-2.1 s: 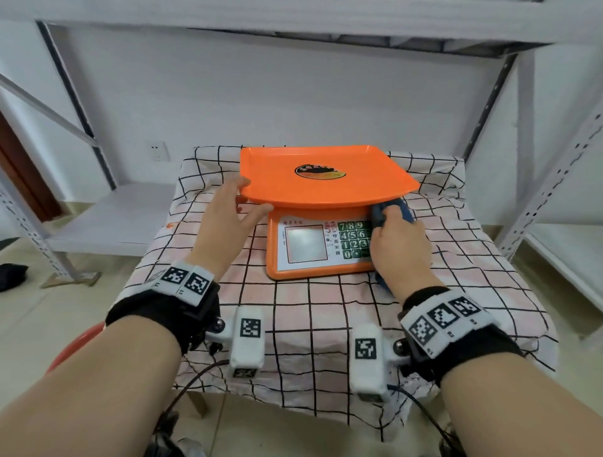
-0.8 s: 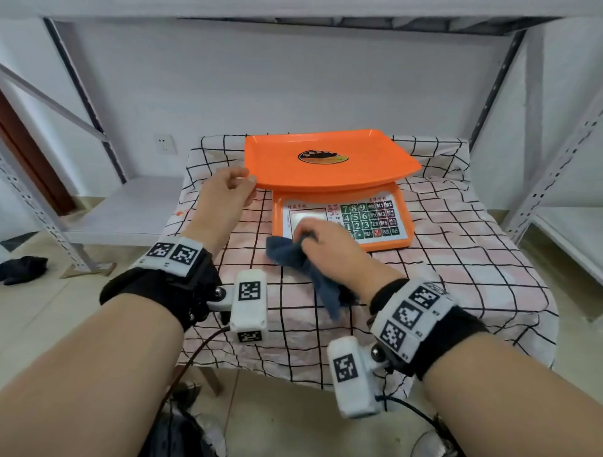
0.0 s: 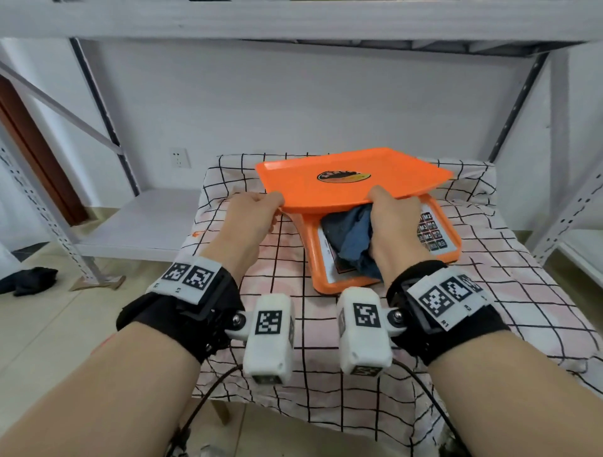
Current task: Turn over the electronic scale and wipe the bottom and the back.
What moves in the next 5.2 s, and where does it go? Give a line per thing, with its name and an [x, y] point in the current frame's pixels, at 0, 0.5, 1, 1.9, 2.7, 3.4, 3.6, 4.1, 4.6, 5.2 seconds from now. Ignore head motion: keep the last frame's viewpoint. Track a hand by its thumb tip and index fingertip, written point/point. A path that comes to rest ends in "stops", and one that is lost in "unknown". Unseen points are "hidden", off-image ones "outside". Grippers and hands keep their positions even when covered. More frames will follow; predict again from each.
orange electronic scale: [355, 200] [340, 212] [341, 206] [340, 212] [351, 192] [373, 182] [375, 184] [373, 190] [378, 182] [371, 179]
blue cloth: [351, 237] [400, 239] [393, 257] [441, 245] [428, 221] [419, 264] [418, 266] [422, 268] [460, 272] [477, 200]
left hand: [280, 200]/[278, 205] [320, 204]/[313, 239] [261, 177]/[260, 186] [269, 208]/[265, 210] [298, 152]/[298, 150] [313, 148]/[285, 120] [335, 239]/[279, 145] [324, 233]/[294, 201] [335, 223]/[298, 188] [338, 222]/[300, 188]
right hand: [366, 193]/[378, 190] [383, 201]/[384, 200] [379, 211]/[387, 209] [413, 186]/[422, 206] [438, 154]/[451, 139] [421, 210]/[494, 184] [422, 211]/[493, 187] [418, 217]/[491, 188] [496, 225]/[491, 239] [464, 210]/[483, 184]

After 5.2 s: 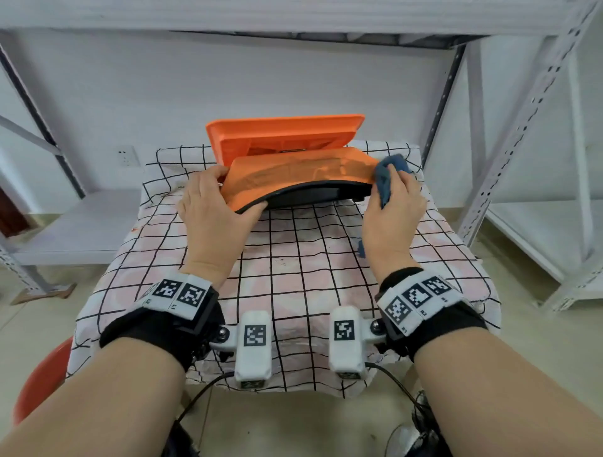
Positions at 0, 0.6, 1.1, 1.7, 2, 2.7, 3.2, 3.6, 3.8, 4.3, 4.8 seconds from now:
blue cloth: [386, 176] [383, 179] [383, 178] [355, 198] [378, 221] [383, 167] [353, 174] [367, 170] [378, 165] [382, 163] [340, 165]
right hand: [376, 185]/[391, 162] [357, 207]/[363, 164] [355, 207]/[361, 165] [365, 187]/[369, 167] [405, 197]/[405, 189] [367, 198]/[375, 158] [345, 207]/[352, 164] [359, 198]/[360, 159] [376, 187]/[370, 157] [375, 186]/[372, 150] [339, 188]/[331, 151]

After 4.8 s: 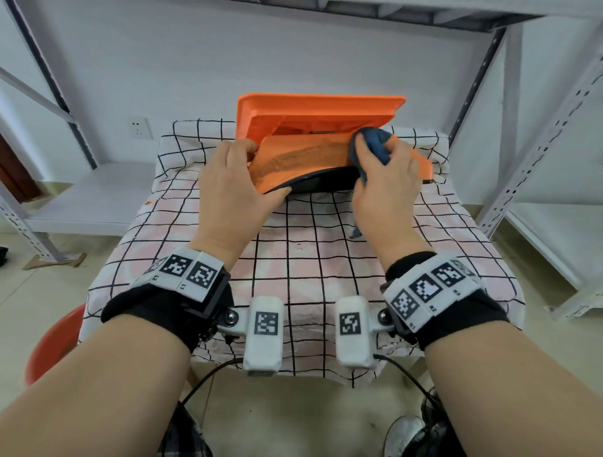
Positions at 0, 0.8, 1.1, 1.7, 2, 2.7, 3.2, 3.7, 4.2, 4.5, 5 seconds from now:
orange electronic scale: [325, 143] [327, 140] [329, 136] [326, 133] [328, 134] [326, 132] [324, 132] [322, 132] [323, 131] stops
blue cloth: [371, 147] [389, 156] [433, 157] [392, 148] [423, 149] [381, 151] [371, 148] [373, 144] [360, 151] [395, 147] [418, 140]
left hand: [289, 188]/[257, 152] [294, 188]/[258, 151] [295, 186]/[260, 149] [291, 182]/[253, 146] [292, 182]/[256, 145] [292, 177]/[256, 142] [226, 113]/[231, 117] [218, 166]/[246, 206] [262, 180]/[258, 182] [264, 175]/[260, 180] [271, 169]/[263, 185]
right hand: [367, 172]/[362, 132] [378, 191]/[390, 140] [420, 187]/[435, 142] [376, 179]/[387, 131] [406, 178]/[421, 135] [371, 181]/[375, 137] [360, 173]/[366, 128] [364, 161]/[373, 121] [355, 171]/[366, 125] [378, 166]/[396, 123] [399, 165]/[411, 122]

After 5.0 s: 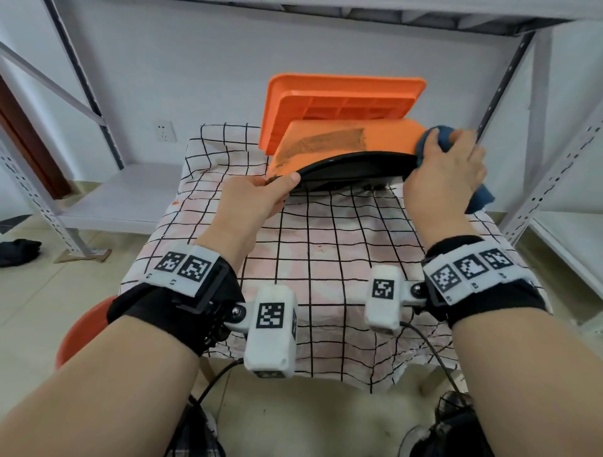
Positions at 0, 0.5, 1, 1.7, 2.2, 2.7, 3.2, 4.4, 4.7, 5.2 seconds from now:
orange electronic scale: [347, 132] [345, 131] [345, 126] [337, 122] [342, 122] [345, 128] [348, 131] [348, 127] stops
blue cloth: [443, 146] [416, 136] [416, 130] [362, 133] [371, 130] [387, 131] [395, 129] [304, 138] [343, 129] [315, 132]
left hand: [297, 173]/[288, 189] [298, 168]/[283, 190] [294, 161]/[262, 165] [289, 165]/[237, 121] [292, 162]/[244, 116] [294, 169]/[249, 112] [297, 168]/[262, 92] [285, 168]/[225, 125] [284, 166]/[224, 119] [278, 168]/[260, 113]
right hand: [423, 171]/[436, 128] [388, 169]/[401, 123] [409, 166]/[410, 126] [355, 176]/[352, 125] [364, 170]/[364, 122] [380, 168]/[379, 127] [387, 167]/[384, 126] [321, 168]/[300, 133] [350, 160]/[334, 122] [328, 176]/[299, 136]

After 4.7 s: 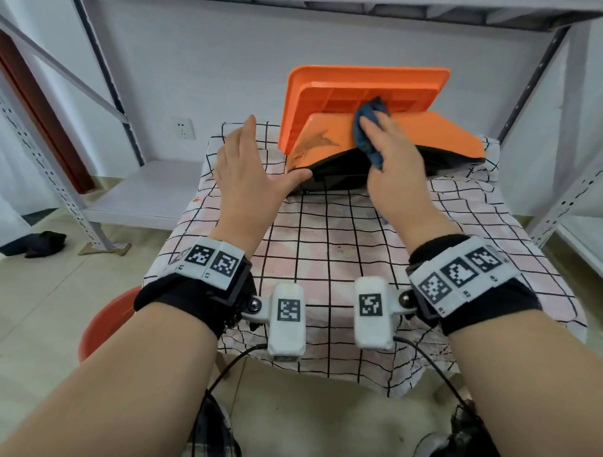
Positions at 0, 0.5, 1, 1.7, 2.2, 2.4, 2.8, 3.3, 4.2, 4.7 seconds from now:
orange electronic scale: [377, 125] [374, 123] [368, 123] [368, 119] [370, 122] [373, 121] [375, 123] [371, 122] [369, 115] [368, 122]
blue cloth: [368, 128] [339, 131] [315, 136] [309, 122] [304, 137] [332, 139] [331, 150] [425, 129] [347, 125] [402, 125]
left hand: [307, 166]/[248, 118] [302, 167]/[286, 112] [293, 164]/[258, 113] [282, 163]/[241, 120] [284, 170]/[269, 122] [293, 175]/[305, 122] [302, 174]/[319, 139] [304, 166]/[290, 124] [302, 159]/[281, 120] [310, 168]/[296, 129]
right hand: [375, 159]/[359, 120] [351, 176]/[323, 135] [338, 175]/[306, 137] [326, 159]/[299, 125] [325, 180]/[296, 153] [341, 174]/[329, 140] [345, 177]/[330, 163] [430, 166]/[436, 121] [360, 154]/[347, 112] [400, 159]/[403, 116]

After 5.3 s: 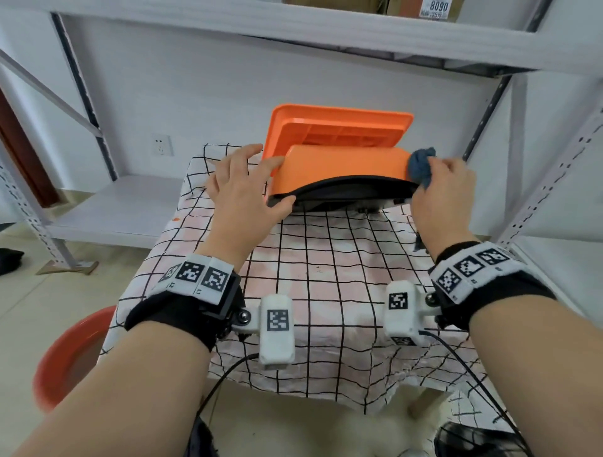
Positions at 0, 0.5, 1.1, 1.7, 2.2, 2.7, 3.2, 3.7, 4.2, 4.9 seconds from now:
blue cloth: [420, 167] [319, 131] [365, 167] [418, 175] [391, 147] [399, 147] [440, 161] [340, 172] [387, 164] [359, 158]
left hand: [293, 198]/[280, 160] [290, 197]/[278, 159] [291, 201]/[280, 164] [293, 209]/[283, 172] [292, 206]/[281, 169] [294, 203]/[280, 168] [292, 207]/[281, 170] [292, 203]/[281, 166] [293, 198]/[282, 164] [290, 197]/[261, 161]
right hand: [431, 181]/[432, 158] [327, 147]/[322, 119] [360, 205]/[359, 160] [415, 204]/[429, 166] [403, 164]/[399, 124] [404, 162]/[407, 132] [447, 166]/[452, 144] [345, 205]/[335, 168] [371, 198]/[378, 154] [352, 191]/[343, 151]

